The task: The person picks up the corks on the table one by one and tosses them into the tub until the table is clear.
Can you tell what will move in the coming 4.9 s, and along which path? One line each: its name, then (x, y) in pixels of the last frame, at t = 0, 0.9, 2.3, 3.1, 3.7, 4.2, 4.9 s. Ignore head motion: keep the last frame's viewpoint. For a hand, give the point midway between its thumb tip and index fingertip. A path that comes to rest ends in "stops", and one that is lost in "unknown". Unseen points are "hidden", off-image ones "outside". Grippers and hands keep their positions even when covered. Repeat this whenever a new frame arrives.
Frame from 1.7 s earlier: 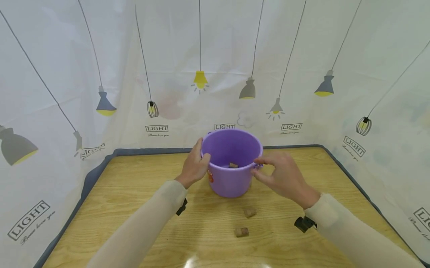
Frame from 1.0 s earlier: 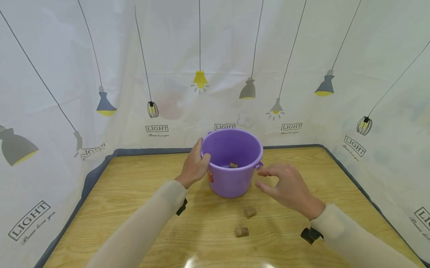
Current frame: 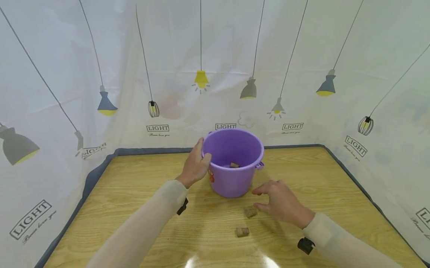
brown cork: (251, 212) (251, 212) (250, 212) (251, 204) (248, 193) (248, 184) (249, 164)
right hand: (252, 196) (248, 202) (248, 209) (248, 198) (247, 194) (248, 185) (250, 166)

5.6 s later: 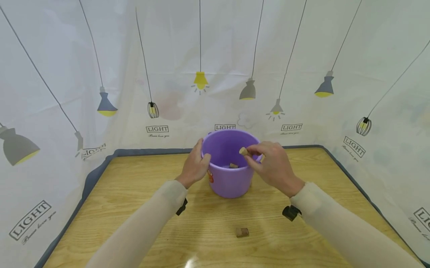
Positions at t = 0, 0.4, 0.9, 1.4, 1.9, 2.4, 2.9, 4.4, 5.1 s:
brown cork: (245, 152) (243, 150) (242, 152) (241, 159) (240, 165) stops
right hand: (245, 154) (242, 152) (240, 154) (242, 154) (242, 153) (243, 155) (244, 159) (245, 187) (243, 198)

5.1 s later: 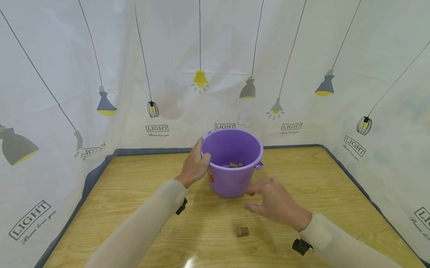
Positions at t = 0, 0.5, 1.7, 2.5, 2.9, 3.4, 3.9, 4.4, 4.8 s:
brown cork: (242, 232) (242, 232) (242, 232) (240, 231) (240, 230) (241, 223) (240, 209) (239, 195) (239, 183)
right hand: (243, 198) (241, 205) (241, 224) (243, 229) (243, 228) (242, 222) (239, 209) (240, 197) (239, 186)

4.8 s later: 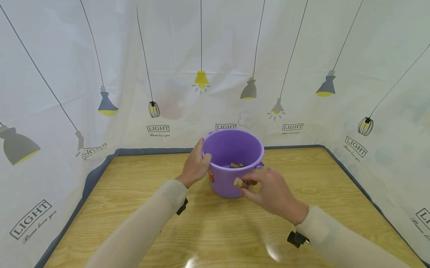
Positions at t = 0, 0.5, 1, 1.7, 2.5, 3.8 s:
brown cork: (240, 183) (240, 174) (239, 164) (240, 155) hidden hidden
right hand: (240, 186) (239, 177) (239, 167) (239, 159) (239, 156) (250, 147)

